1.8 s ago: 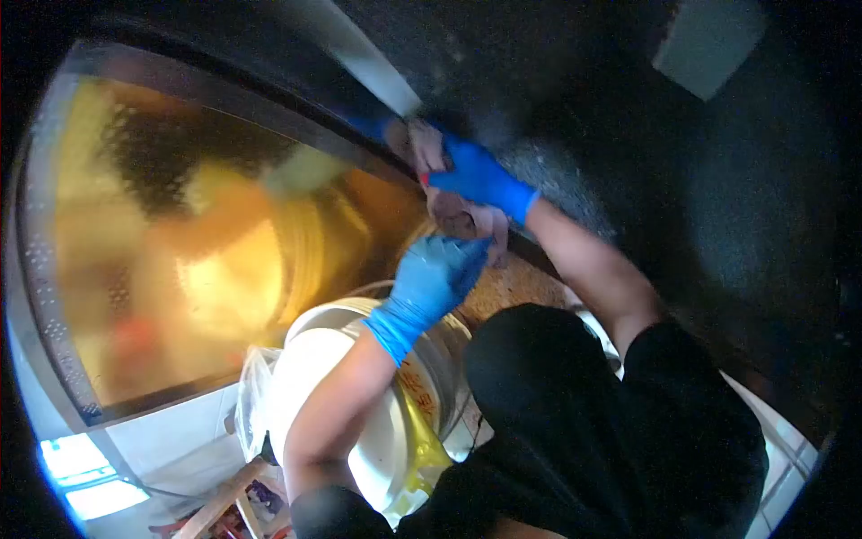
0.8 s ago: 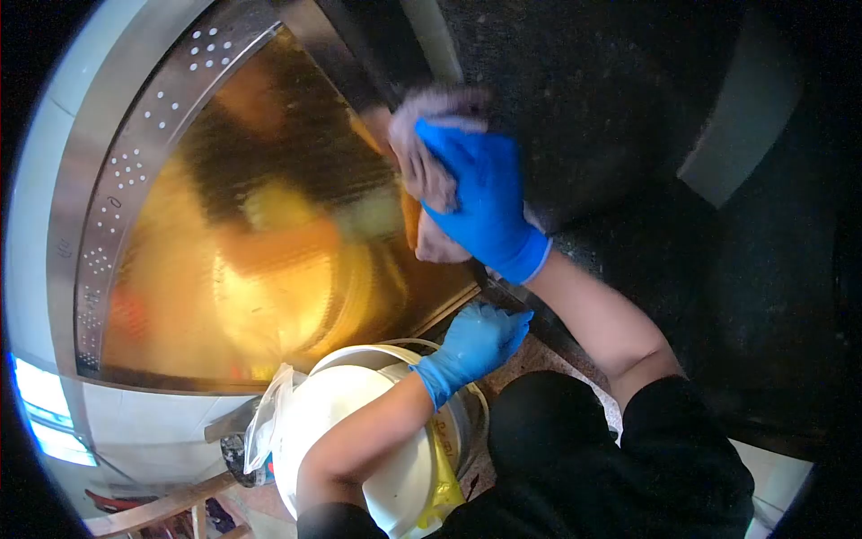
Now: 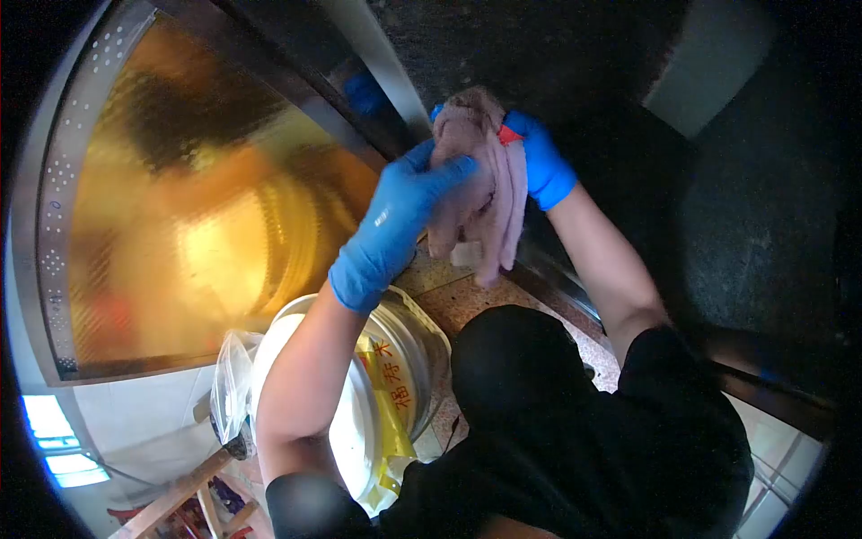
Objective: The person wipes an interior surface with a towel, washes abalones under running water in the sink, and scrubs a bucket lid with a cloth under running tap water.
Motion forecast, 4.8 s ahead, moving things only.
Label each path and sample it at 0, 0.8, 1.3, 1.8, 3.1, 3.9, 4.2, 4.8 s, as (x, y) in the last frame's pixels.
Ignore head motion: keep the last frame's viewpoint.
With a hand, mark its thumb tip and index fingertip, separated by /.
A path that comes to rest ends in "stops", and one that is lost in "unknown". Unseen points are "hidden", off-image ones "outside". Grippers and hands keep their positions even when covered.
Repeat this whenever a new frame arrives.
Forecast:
pinkish-purple towel: (480, 182) (393, 212) (294, 63) (233, 44) (451, 256) (456, 254) (453, 259) (462, 245)
left hand: (463, 162)/(455, 141) (271, 209)/(315, 131) (407, 270)/(404, 228) (397, 259)/(393, 226) (446, 305)/(451, 278) (453, 308)/(462, 281) (449, 310)/(460, 282) (455, 306)/(464, 277)
right hand: (495, 123)/(462, 115) (445, 211)/(439, 190) outside unknown

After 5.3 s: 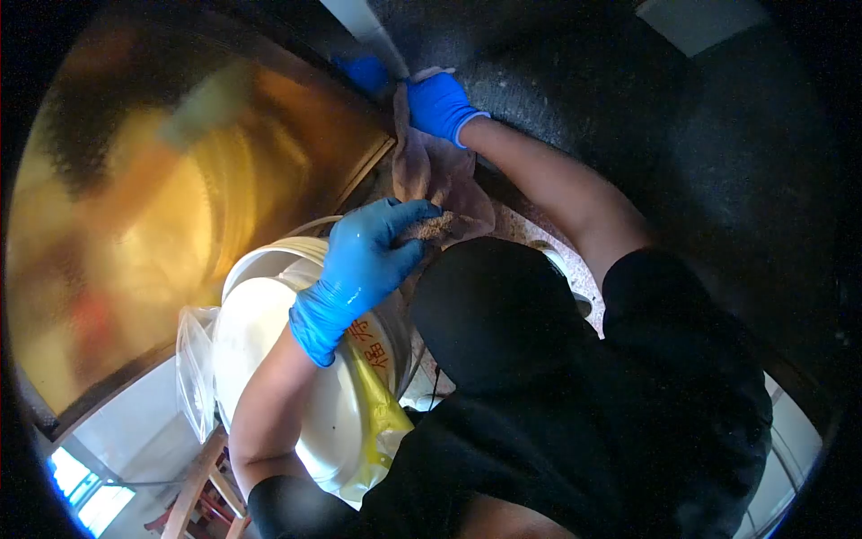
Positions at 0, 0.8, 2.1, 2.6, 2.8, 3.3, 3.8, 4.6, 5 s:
pinkish-purple towel: (434, 172) (441, 174) (443, 182) (476, 139) (489, 141) (508, 166) (528, 146) (493, 254) hidden
left hand: (416, 247)/(432, 210) (413, 240)/(430, 207) (409, 245)/(422, 211) (401, 198)/(426, 162) (386, 202)/(405, 170) (409, 226)/(441, 197) (470, 124)/(483, 99) (474, 279)/(483, 147) (338, 253)/(345, 218)
right hand: (412, 105)/(417, 92) (418, 102)/(416, 91) (424, 125)/(429, 112) (513, 67)/(524, 59) (443, 116)/(466, 77) (514, 100)/(508, 75) (609, 110)/(632, 103) (515, 159)/(495, 140) unknown

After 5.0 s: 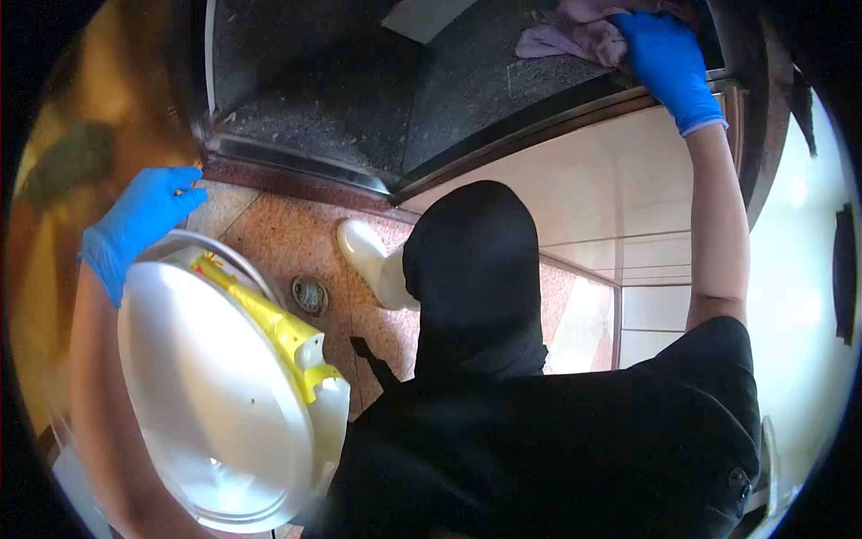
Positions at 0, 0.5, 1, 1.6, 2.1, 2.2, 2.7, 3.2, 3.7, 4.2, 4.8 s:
pinkish-purple towel: (582, 30) (464, 110) outside outside (450, 12) (420, 38) (406, 14) (382, 25) (373, 76) (361, 49) (340, 50)
left hand: (197, 199)/(195, 176) (206, 209)/(203, 210) (205, 210)/(200, 216) (197, 217)/(202, 196) (197, 215)/(205, 192) (194, 214)/(200, 191) (200, 209)/(205, 187) (182, 246)/(185, 221) (173, 252)/(173, 234) (176, 238)/(175, 220) (154, 293)/(151, 268)
right hand: (621, 23)/(626, 15) (483, 86)/(474, 83) outside outside (440, 15)/(441, 11) (409, 32)/(411, 25) outside outside outside (384, 15)/(388, 11) (373, 7)/(377, 1)

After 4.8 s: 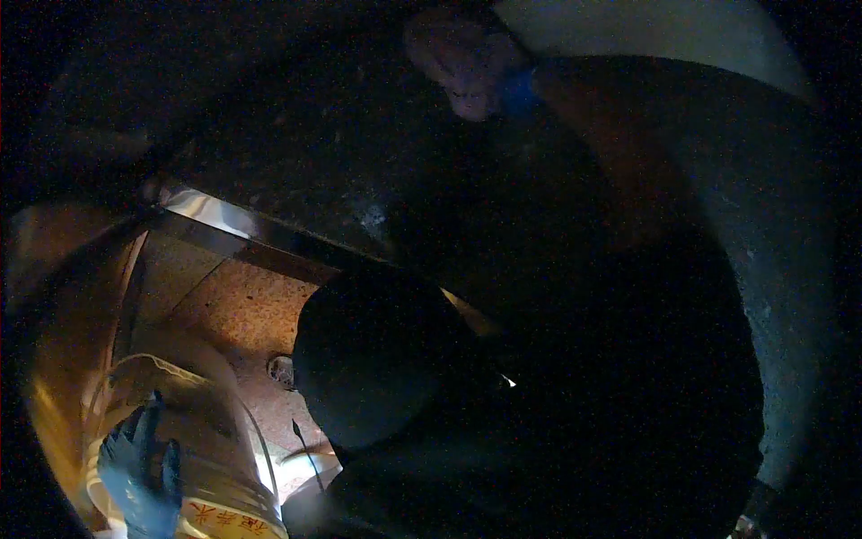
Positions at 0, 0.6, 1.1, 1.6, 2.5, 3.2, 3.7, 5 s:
pinkish-purple towel: (463, 59) (490, 70) (489, 69) (415, 176) (601, 321) (439, 256) (439, 325) (439, 325)
stack of abalone shells: (282, 372) (282, 372) (282, 372) (282, 372) (282, 372) (282, 372) (282, 372) (124, 310)
left hand: (159, 451)/(144, 416) (149, 430)/(137, 380) (152, 447)/(138, 387) (167, 441)/(144, 389) (162, 431)/(142, 373) (160, 428)/(141, 361) (164, 435)/(142, 367) unknown
right hand: (541, 26)/(549, 18) (505, 58)/(513, 48) (478, 81)/(489, 69) (449, 184)/(492, 167) (734, 350)/(742, 328) (470, 253)/(475, 236) (402, 362)/(387, 347) unknown

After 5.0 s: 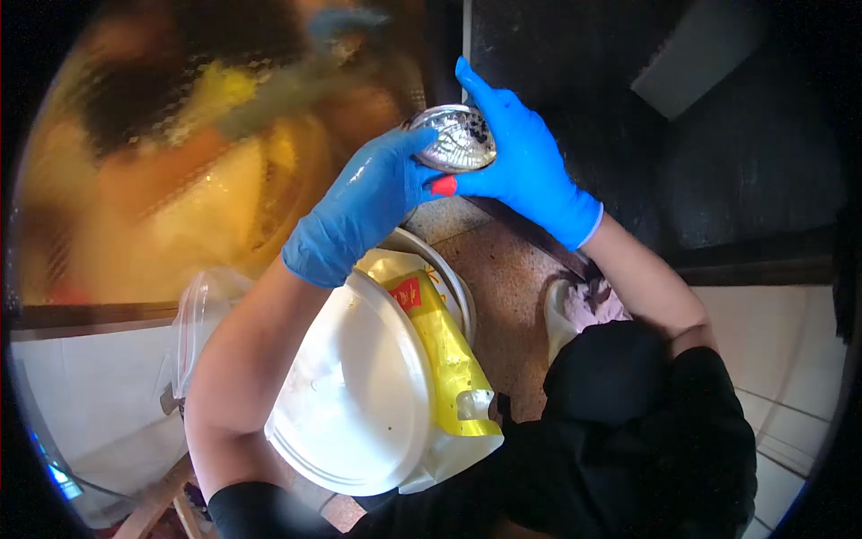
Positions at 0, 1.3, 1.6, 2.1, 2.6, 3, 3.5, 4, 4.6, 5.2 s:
stack of abalone shells: (454, 139) (396, 133) (463, 182) (705, 527) hidden hidden hidden hidden hidden hidden
left hand: (443, 148)/(459, 127) (276, 130)/(318, 133) (215, 217)/(266, 175) unknown
right hand: (438, 194)/(463, 65) (370, 110)/(357, 128) (430, 109)/(396, 155) unknown

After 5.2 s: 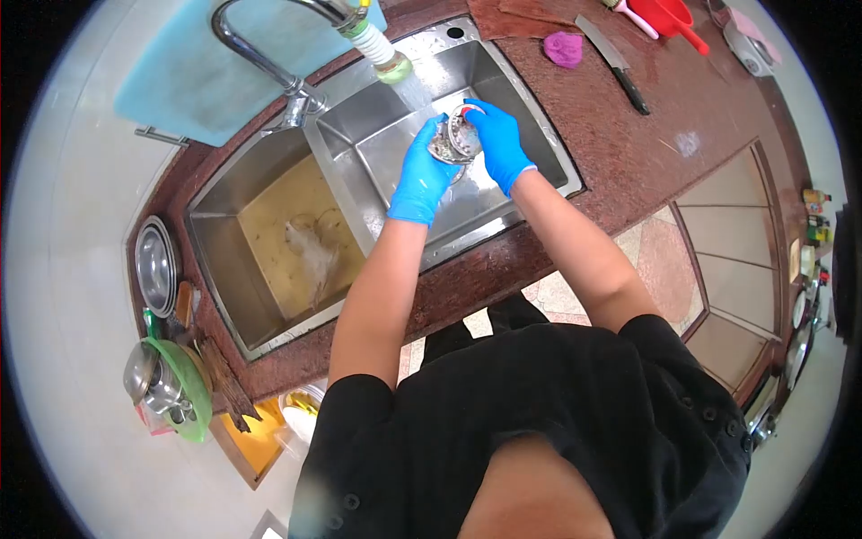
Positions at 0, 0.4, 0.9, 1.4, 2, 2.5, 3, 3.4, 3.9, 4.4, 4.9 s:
stack of abalone shells: (455, 137) (463, 139) (454, 137) (447, 126) (434, 138) (438, 146) (428, 128) (444, 115) (436, 135) (440, 135) (422, 123)
left hand: (432, 119)/(448, 113) (452, 133)/(456, 119) (443, 124)/(446, 119) (423, 121)/(440, 114) (411, 122)/(425, 117) (421, 121)/(439, 114) (422, 116)/(434, 108) (461, 123)/(455, 105) (414, 117)/(434, 105) (432, 128)/(428, 114) (419, 116)/(409, 91)
right hand: (468, 108)/(461, 104) (454, 103)/(443, 111) (450, 108)/(435, 116) (474, 88)/(441, 96) (453, 100)/(426, 112) (519, 117)/(494, 113) (556, 169)/(550, 157) (551, 176)/(548, 162) stops

